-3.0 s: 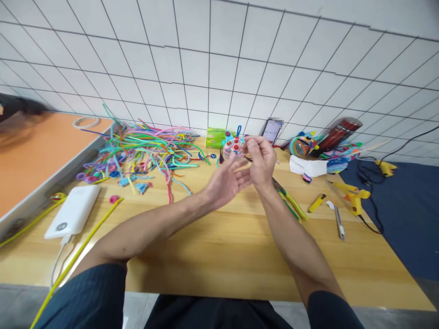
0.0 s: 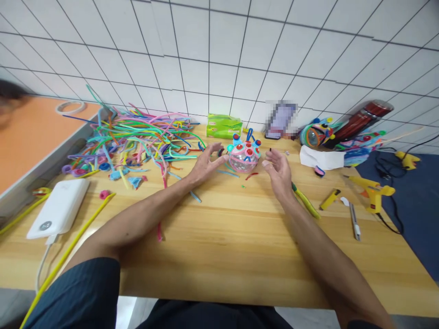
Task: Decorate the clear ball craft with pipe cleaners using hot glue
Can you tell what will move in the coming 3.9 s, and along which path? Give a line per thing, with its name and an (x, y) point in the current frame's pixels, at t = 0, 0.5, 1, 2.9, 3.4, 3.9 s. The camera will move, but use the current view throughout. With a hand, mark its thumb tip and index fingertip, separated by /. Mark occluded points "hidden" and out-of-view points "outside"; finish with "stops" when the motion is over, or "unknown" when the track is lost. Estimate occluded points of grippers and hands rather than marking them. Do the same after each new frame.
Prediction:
decorated clear ball craft: (244, 157) (244, 157) (244, 146) (250, 139) stops
green tissue pack: (224, 127) (224, 127) (224, 127) (240, 126) stops
left hand: (229, 157)/(224, 145) (224, 153)/(222, 149) (239, 132)/(237, 141) (248, 145)/(240, 129) (243, 144)/(233, 143) (244, 141)/(233, 141)

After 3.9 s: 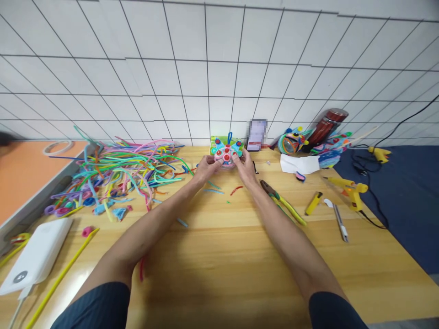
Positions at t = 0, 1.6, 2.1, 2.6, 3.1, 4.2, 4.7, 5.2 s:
light blue pipe cleaner: (181, 221) (181, 221) (175, 210) (217, 224) (213, 213) (200, 202) (197, 201) (197, 222)
long pink-red pipe cleaner: (148, 206) (148, 206) (148, 206) (178, 217) (150, 272) (145, 247) stops
left hand: (224, 158)/(215, 159) (247, 285)/(245, 250) (163, 208)/(168, 209) (211, 224)/(211, 225) (204, 214)/(206, 214) (189, 197)/(189, 199) (174, 187)/(174, 191) (196, 217)/(199, 210)

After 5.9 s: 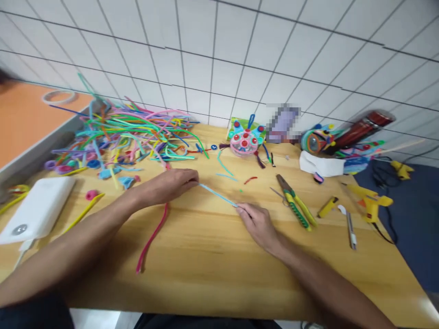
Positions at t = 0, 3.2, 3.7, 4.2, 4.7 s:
left hand: (197, 182)/(192, 188) (248, 286)/(258, 252) unknown
right hand: (239, 208)/(232, 209) (186, 309)/(188, 291) unknown

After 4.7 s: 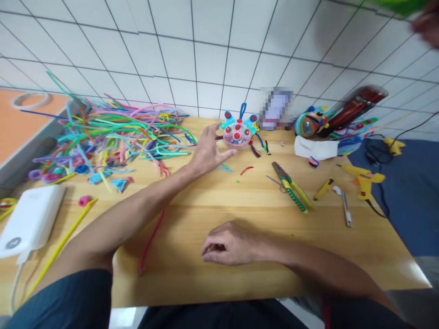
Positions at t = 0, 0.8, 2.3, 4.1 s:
left hand: (233, 153)/(222, 127) (240, 144)/(229, 134) (236, 149)/(228, 120) (223, 199)/(227, 194)
right hand: (201, 260)/(201, 259) (221, 212)/(219, 217) (241, 146)/(246, 133) (225, 198)/(216, 176)

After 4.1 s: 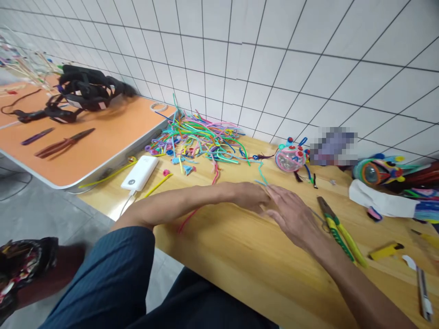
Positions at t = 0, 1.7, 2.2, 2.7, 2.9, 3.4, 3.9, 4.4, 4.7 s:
left hand: (260, 211)/(265, 209) (217, 143)/(219, 146) (202, 144)/(203, 144) (200, 139)/(203, 135) (201, 139)/(201, 138) (204, 135)/(211, 128) (208, 148)/(205, 144) (207, 139)/(211, 137) (206, 144)/(207, 142)
right hand: (265, 209)/(263, 188) (267, 221)/(261, 217) stops

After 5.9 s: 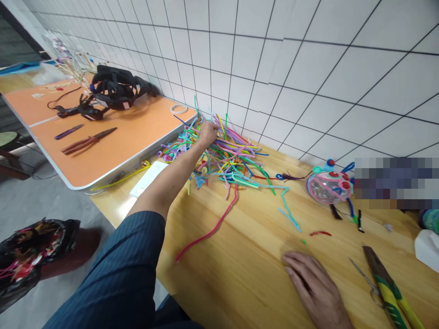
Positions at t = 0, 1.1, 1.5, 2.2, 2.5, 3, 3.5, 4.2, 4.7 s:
left hand: (215, 130)/(220, 129) (238, 135)/(239, 135) (233, 136)/(237, 129) (222, 134)/(224, 136) (224, 123)/(225, 124) (228, 126)/(233, 123) (216, 144)/(225, 139) (223, 141)/(226, 142) (205, 66)/(201, 75)

